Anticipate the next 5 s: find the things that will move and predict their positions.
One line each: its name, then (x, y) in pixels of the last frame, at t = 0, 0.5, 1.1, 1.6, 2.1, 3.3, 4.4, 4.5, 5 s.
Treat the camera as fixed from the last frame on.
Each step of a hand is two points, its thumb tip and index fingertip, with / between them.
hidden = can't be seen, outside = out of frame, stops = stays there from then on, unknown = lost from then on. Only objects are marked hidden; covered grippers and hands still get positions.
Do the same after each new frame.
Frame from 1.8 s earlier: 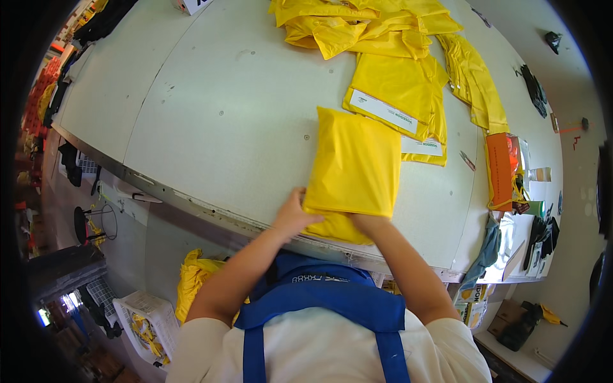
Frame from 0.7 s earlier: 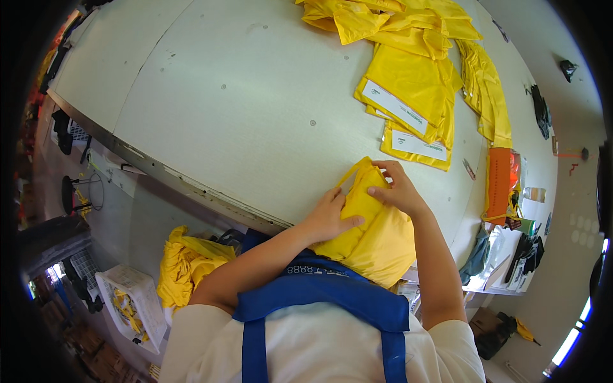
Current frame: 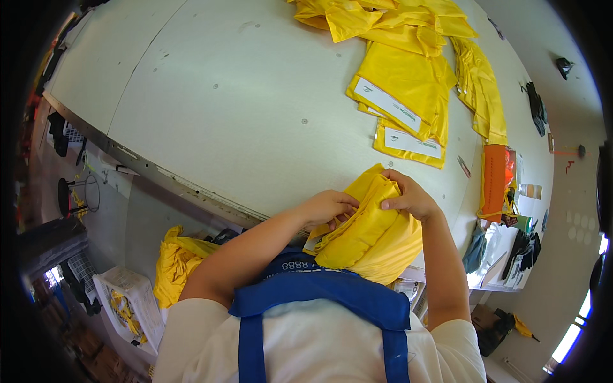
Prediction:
yellow raincoat package: (372, 228) (372, 228) (369, 224) (373, 212) (380, 210) (379, 212) (368, 209) (366, 208) (415, 239)
left hand: (354, 205)/(358, 210) (343, 205)/(341, 195) (348, 184)/(347, 181) (312, 219)/(309, 216) (322, 218)/(319, 207) (348, 196)/(347, 189) (324, 244)/(317, 241) (321, 247)/(314, 244) (386, 250)/(392, 221)
right hand: (381, 206)/(375, 181) (382, 194)/(380, 181) (358, 180)/(381, 170) (331, 245)/(330, 228) (331, 223)/(337, 199) (336, 252)/(330, 245) (359, 177)/(364, 175) (361, 161)/(366, 160) (376, 262)/(419, 239)

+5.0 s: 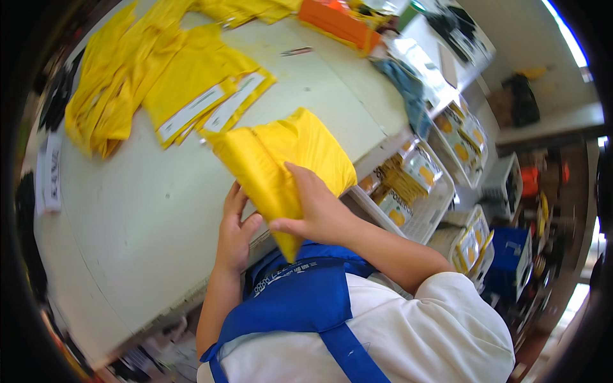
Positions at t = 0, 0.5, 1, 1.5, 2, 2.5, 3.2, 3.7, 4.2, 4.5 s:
yellow raincoat package: (283, 170) (438, 215) (418, 170) hidden hidden hidden hidden hidden hidden hidden
long yellow raincoat: (96, 91) (96, 91) (96, 91) (84, 103) (58, 156) (150, 146) (170, 193) (185, 209) (191, 215) (199, 215)
left hand: (262, 213)/(257, 183) (381, 250)/(399, 217) (170, 135)/(166, 115) (108, 129)/(107, 130) (140, 217)/(133, 213) (135, 195)/(120, 190) (206, 275)/(202, 258) (210, 200)/(208, 196) (235, 234)/(234, 227) (240, 236)/(237, 232)
right hand: (273, 226)/(292, 164) (462, 238)/(464, 227) (421, 181)/(426, 178) (352, 140)/(352, 132) (119, 147)/(121, 142) (257, 142)/(243, 123) (347, 91)/(346, 78) (315, 215)/(310, 209) (267, 213)/(275, 204) (270, 214)/(275, 211)

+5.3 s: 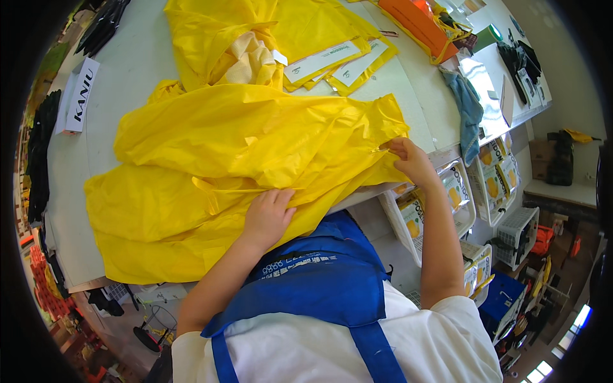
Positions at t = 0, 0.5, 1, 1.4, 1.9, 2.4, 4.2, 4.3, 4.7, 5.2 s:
long yellow raincoat: (247, 172) (254, 169) (246, 165) (250, 165) (246, 164) (213, 178) (34, 140) hidden (134, 156) (186, 161)
left hand: (291, 208)/(289, 198) (303, 179)/(302, 172) (307, 170)/(307, 166) (306, 167)/(301, 167) (311, 165)/(304, 163) (132, 212)/(115, 214) unknown
right hand: (394, 157)/(395, 148) (375, 135)/(377, 127) (373, 121)/(372, 121) (369, 125)/(371, 120) (373, 119)/(376, 113) (281, 89)/(281, 75) unknown

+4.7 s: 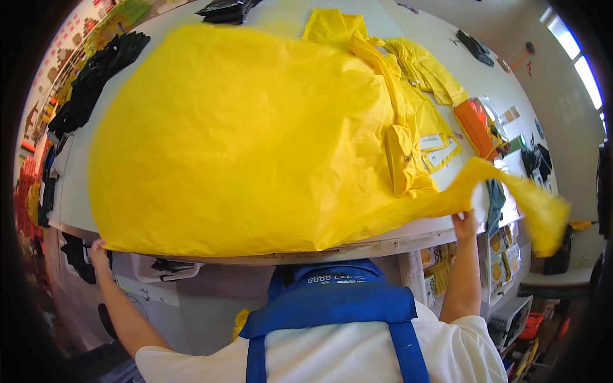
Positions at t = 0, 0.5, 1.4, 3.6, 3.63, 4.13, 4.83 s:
long yellow raincoat: (263, 144) (311, 174) (309, 156) (331, 175) (332, 175) (324, 175) (318, 177)
crumpled yellow raincoat: (337, 31) (337, 31) (380, 86) (413, 77) stops
left hand: (110, 238)/(111, 234) (251, 176)/(238, 154) (329, 170)/(320, 152) (410, 254)/(413, 244) (407, 251)/(410, 242) (383, 240)/(382, 229) (238, 235)/(236, 230)
right hand: (475, 212)/(472, 206) (466, 192)/(473, 185) (391, 116)/(382, 103) (468, 213)/(458, 212) (478, 201)/(467, 200) (439, 173)/(424, 157) (432, 174)/(435, 167)

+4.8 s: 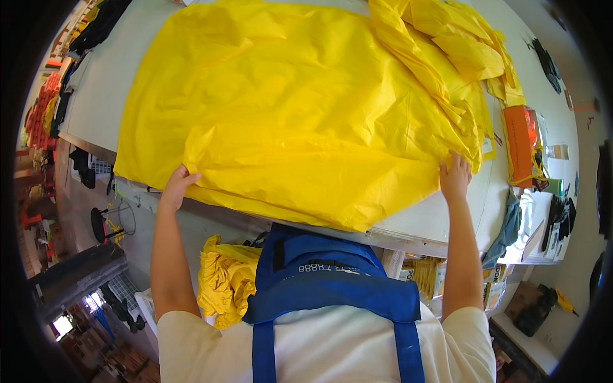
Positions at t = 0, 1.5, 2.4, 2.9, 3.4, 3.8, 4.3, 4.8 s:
long yellow raincoat: (302, 120) (227, 124) (363, 106) (355, 99) (332, 103) (310, 108) (314, 109) (317, 111)
small thread snips: (497, 139) (497, 139) (497, 139) (506, 141) (390, 168) (373, 177) (359, 183) (359, 182)
left hand: (195, 167)/(197, 160) (224, 216)/(221, 220) (290, 181)/(287, 164) (355, 165)/(346, 137) (345, 175)/(341, 148) (326, 178)/(323, 157) (331, 183)/(331, 158) (332, 182)/(331, 156)
right hand: (445, 163)/(451, 156) (283, 171)/(282, 148) (493, 148)/(501, 139) (488, 148)/(489, 141) (363, 169)/(366, 171) (373, 186)/(375, 169) (360, 199)/(367, 172) (359, 193)/(367, 174)

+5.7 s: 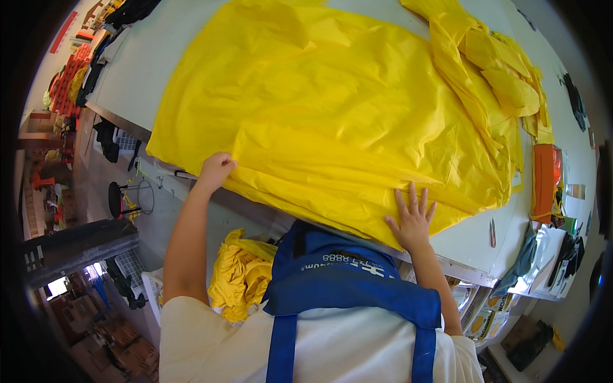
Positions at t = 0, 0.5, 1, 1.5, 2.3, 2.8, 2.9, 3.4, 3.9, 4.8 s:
long yellow raincoat: (335, 124) (318, 123) (316, 116) (317, 126) (347, 126) (339, 111) (324, 101) (344, 131) (309, 107) (309, 111)
left hand: (234, 167)/(233, 157) (192, 166)/(192, 165) (214, 90)/(210, 93) (239, 119)/(232, 105) (242, 125)/(251, 113) (152, 85)/(159, 81) (127, 101)/(132, 98) (187, 34)/(173, 22) (181, 135)/(185, 133) (173, 140)/(178, 134)
right hand: (391, 218)/(406, 191) (416, 246)/(412, 236) (474, 160)/(478, 157) (451, 187)/(454, 173) (517, 109)/(514, 109) (545, 137)/(544, 134) (551, 151)/(556, 144) (544, 123)/(555, 130) (427, 152)/(433, 140) (412, 174)/(420, 153)

